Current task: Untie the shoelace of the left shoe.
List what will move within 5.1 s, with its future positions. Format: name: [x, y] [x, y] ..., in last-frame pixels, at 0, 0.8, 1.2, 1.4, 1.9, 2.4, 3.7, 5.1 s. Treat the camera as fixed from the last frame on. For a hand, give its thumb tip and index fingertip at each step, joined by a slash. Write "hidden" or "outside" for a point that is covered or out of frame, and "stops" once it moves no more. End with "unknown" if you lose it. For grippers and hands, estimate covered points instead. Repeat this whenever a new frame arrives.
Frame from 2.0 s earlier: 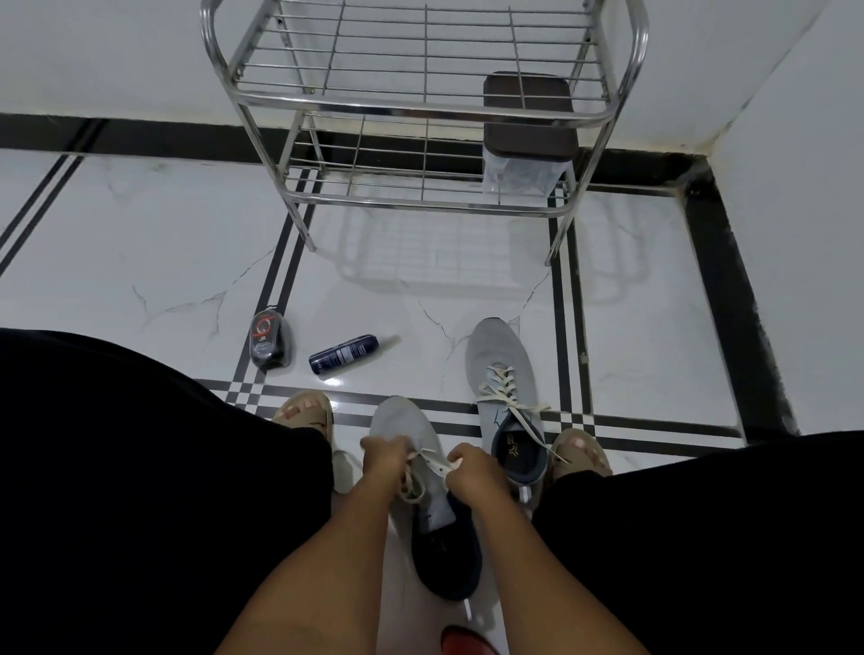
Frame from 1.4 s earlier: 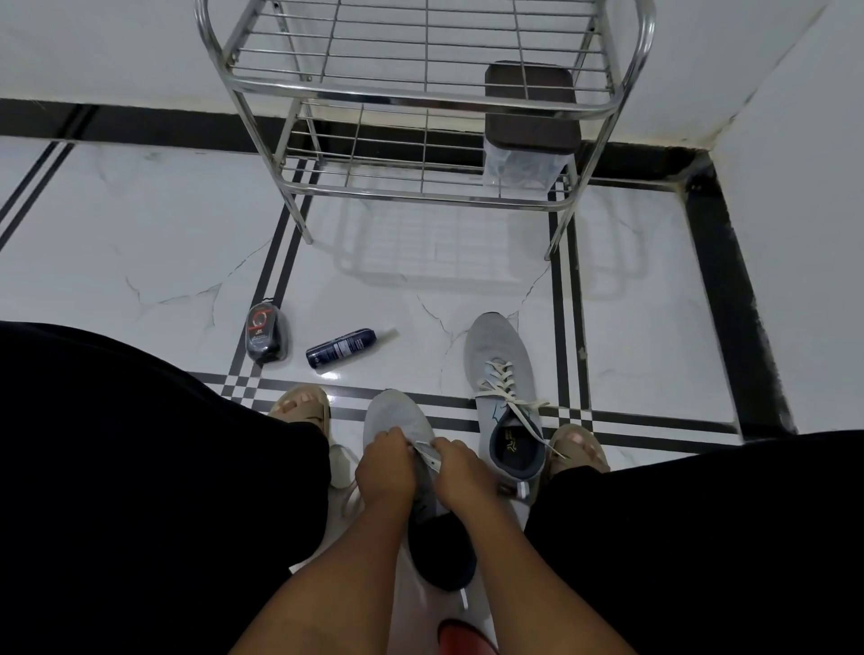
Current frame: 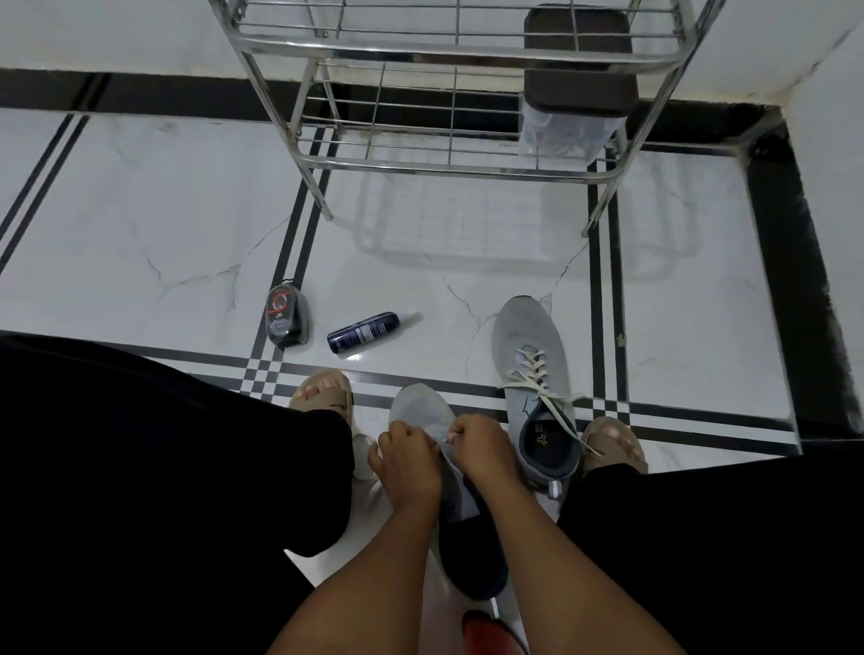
grey sneaker: [454, 493] [448, 493] [453, 484] [457, 484] [453, 488] [454, 477] [456, 472] [449, 467]
white shoelace: [378, 456] [379, 459] [439, 437] [442, 438] [440, 449] [396, 437] [456, 410] [445, 371]
left hand: [425, 441]/[429, 440] [431, 441]/[430, 435] [425, 438]/[429, 438] [431, 443]/[435, 439] [439, 452]/[427, 443] [418, 437]/[408, 441] [430, 445]/[430, 449] [425, 427]/[428, 436]
right hand: [459, 434]/[447, 438] [457, 477]/[458, 463] [471, 452]/[466, 421] [471, 452]/[471, 427] [475, 462]/[477, 444] [445, 447]/[438, 433] [539, 355]/[535, 354] [451, 415]/[445, 428]

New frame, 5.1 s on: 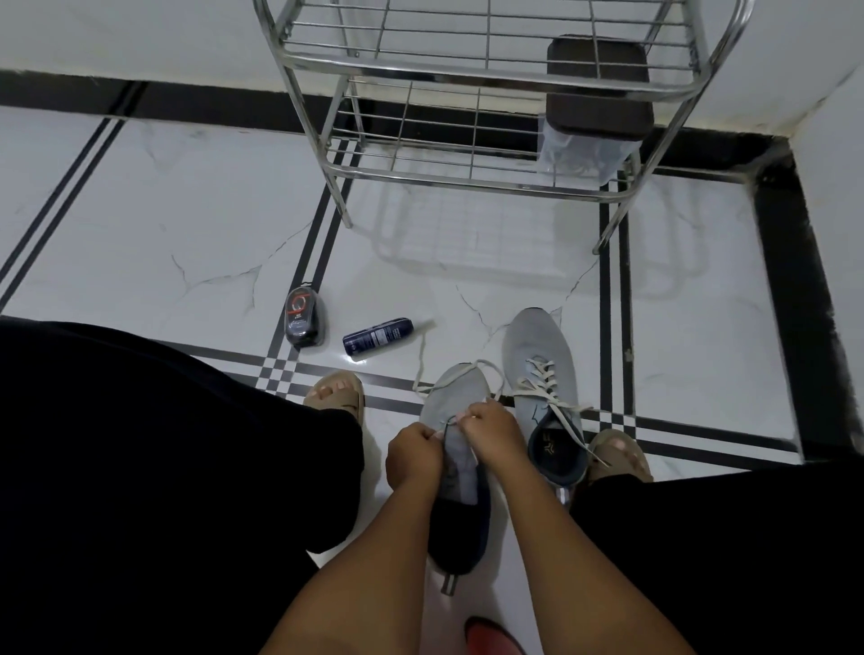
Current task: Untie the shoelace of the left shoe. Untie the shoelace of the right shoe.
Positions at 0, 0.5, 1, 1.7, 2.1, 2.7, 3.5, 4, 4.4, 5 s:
grey sneaker: [456, 473] [457, 468] [452, 451] stops
grey sneaker: [545, 397] [545, 397] [545, 397] [545, 397] [545, 397] [544, 402] [545, 423] stops
white shoelace: [459, 375] [520, 371] [478, 397] [768, 419] outside [661, 426] [697, 422] stops
white shoelace: [544, 389] [544, 389] [544, 389] [544, 389] [544, 389] [544, 389] [565, 402] [548, 401] stops
left hand: [437, 430]/[438, 440] [515, 397]/[506, 396] [470, 259]/[492, 256] [583, 395]/[589, 407] [578, 406]/[587, 421] [550, 420]/[532, 412] [534, 443]/[529, 435] [556, 429]/[555, 428] [524, 350]/[535, 361] [551, 429]/[537, 416]
right hand: [463, 419]/[457, 431] [519, 298]/[527, 322] [486, 351]/[473, 380] [834, 199]/[811, 268] outside [668, 409]/[673, 419] [645, 358]/[649, 378] [565, 446]/[565, 427] [604, 409]/[604, 412] [561, 440]/[567, 437]

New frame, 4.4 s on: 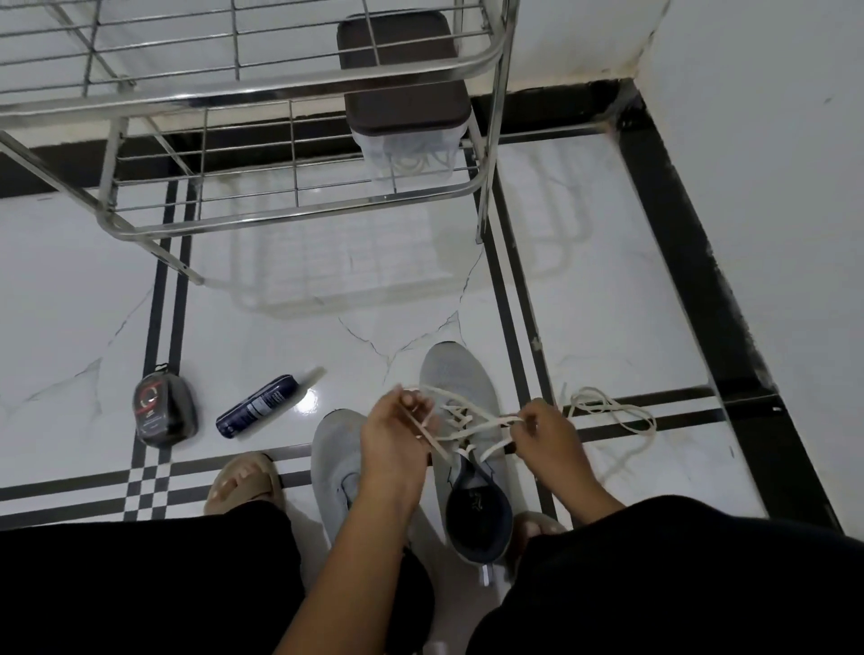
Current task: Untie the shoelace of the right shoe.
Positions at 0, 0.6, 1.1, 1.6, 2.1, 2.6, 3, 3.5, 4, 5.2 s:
grey sneaker: [467, 456] [466, 453] [465, 453] [467, 455] [473, 453] [475, 449] [486, 454] [472, 461] stops
white shoelace: [462, 427] [460, 426] [453, 412] [469, 425] [448, 437] [473, 428] [475, 422] [471, 435] [473, 429] [471, 436]
left hand: [406, 391]/[414, 407] [466, 462]/[448, 451] [482, 476]/[486, 456] [492, 427]/[465, 443] [349, 389]/[363, 392] [455, 472]/[431, 464] [455, 459]/[451, 460] [451, 481]/[435, 475] [448, 441]/[453, 457] [430, 404]/[439, 411]
right hand: [516, 421]/[516, 425] [479, 470]/[486, 462] [500, 465]/[493, 465] [501, 465]/[498, 465] [508, 466]/[506, 461] [495, 409]/[493, 444] [470, 451]/[473, 458] [566, 398]/[577, 402] [515, 471]/[512, 476] [514, 477]/[509, 479]

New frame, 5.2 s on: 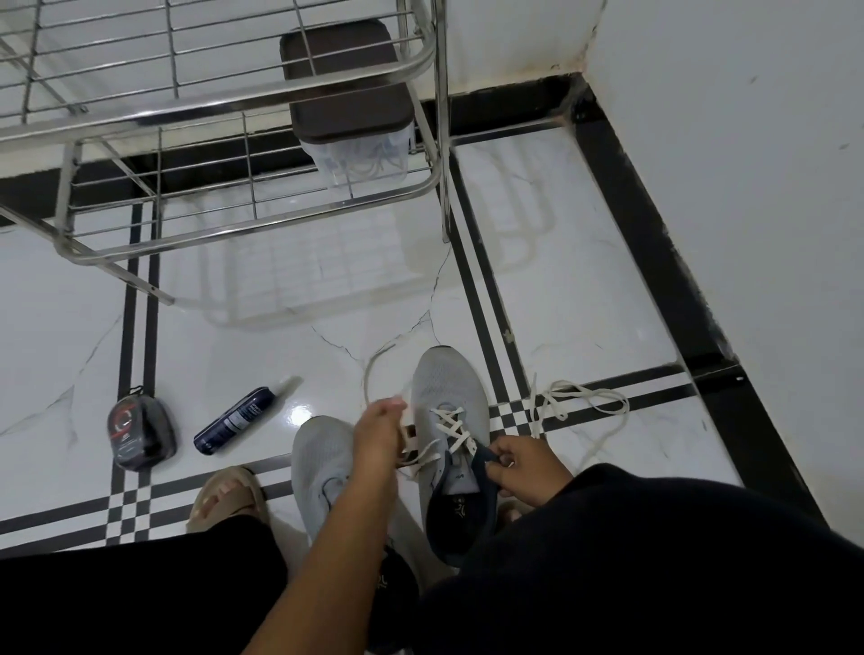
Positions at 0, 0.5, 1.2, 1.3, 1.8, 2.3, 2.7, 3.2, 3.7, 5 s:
white shoelace: [445, 431] [443, 422] [448, 429] [451, 430] [455, 432] [462, 427] [449, 429] [435, 424] [451, 429] [445, 431]
left hand: [402, 403]/[413, 409] [438, 455]/[434, 458] [419, 460]/[422, 476] [424, 462]/[426, 479] [424, 462]/[426, 476] [456, 437]/[453, 423] [436, 406]/[428, 428] [375, 391]/[386, 386] [445, 423]/[447, 435] [414, 456]/[418, 470]
right hand: [491, 467]/[485, 470] [455, 452]/[444, 437] [464, 375]/[477, 412] [446, 445]/[464, 448] [479, 364]/[467, 374] [463, 484]/[476, 476] [476, 467]/[478, 473] [482, 466]/[481, 473] [479, 465]/[488, 472] [497, 356]/[496, 371]

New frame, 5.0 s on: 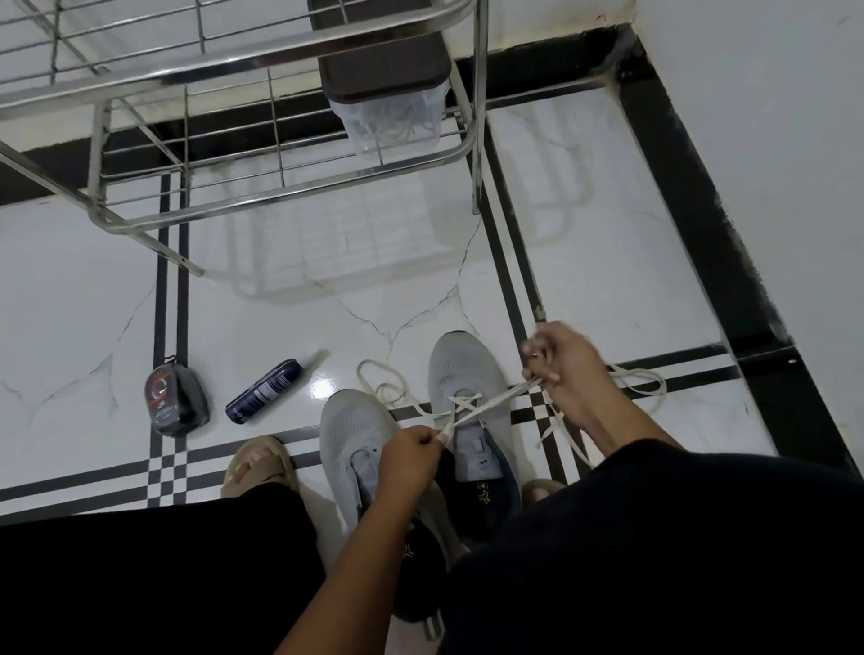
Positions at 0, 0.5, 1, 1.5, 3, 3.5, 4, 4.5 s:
white shoelace: [475, 408] [476, 405] [485, 405] [481, 408] [426, 397] [472, 405] [440, 400] [418, 396]
left hand: [441, 431]/[445, 445] [447, 427]/[442, 427] [467, 408]/[464, 398] [471, 406]/[457, 402] [366, 385]/[364, 389] [470, 401]/[469, 412] [454, 402]/[433, 410] [445, 417]/[448, 426]
right hand: [530, 332]/[530, 347] [527, 350]/[538, 366] [494, 442]/[510, 450] [504, 441]/[507, 454] [509, 441]/[517, 453] [504, 443]/[516, 450] [485, 408]/[483, 396] [486, 430]/[473, 417]

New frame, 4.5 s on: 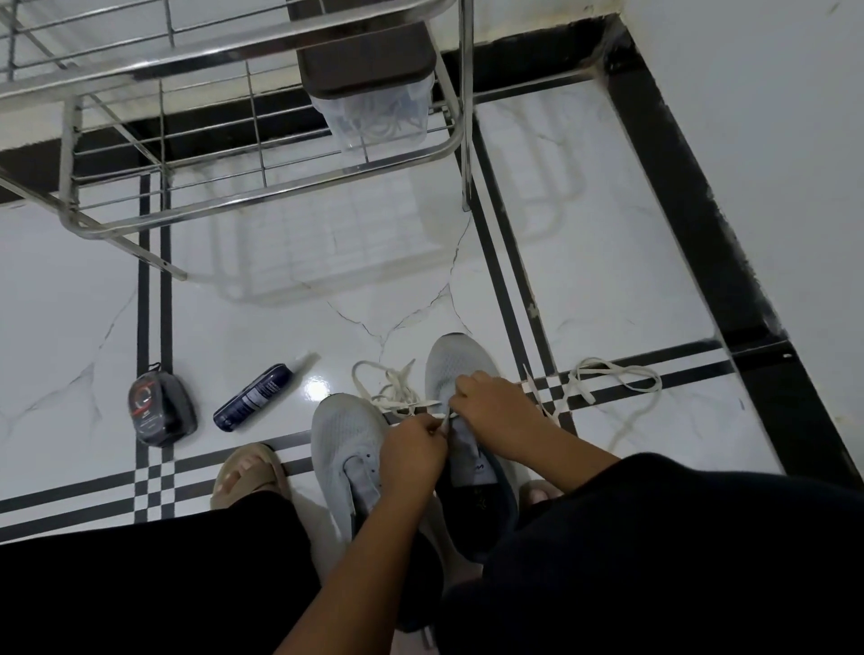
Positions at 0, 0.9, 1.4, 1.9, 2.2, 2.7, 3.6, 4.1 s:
white shoelace: [412, 398] [501, 398] [532, 381] [532, 370] [511, 388] [522, 382] [520, 388] [517, 388]
left hand: [439, 420]/[443, 428] [445, 427]/[441, 441] [444, 431]/[440, 439] [469, 415]/[465, 404] [465, 386]/[459, 418] [451, 398]/[462, 398] [476, 411]/[469, 394] [465, 396]/[472, 405]
right hand: [482, 432]/[468, 419] [521, 316]/[515, 332] [555, 323]/[546, 333] [495, 450]/[497, 440] [508, 447]/[511, 456] [505, 439]/[517, 453] stops

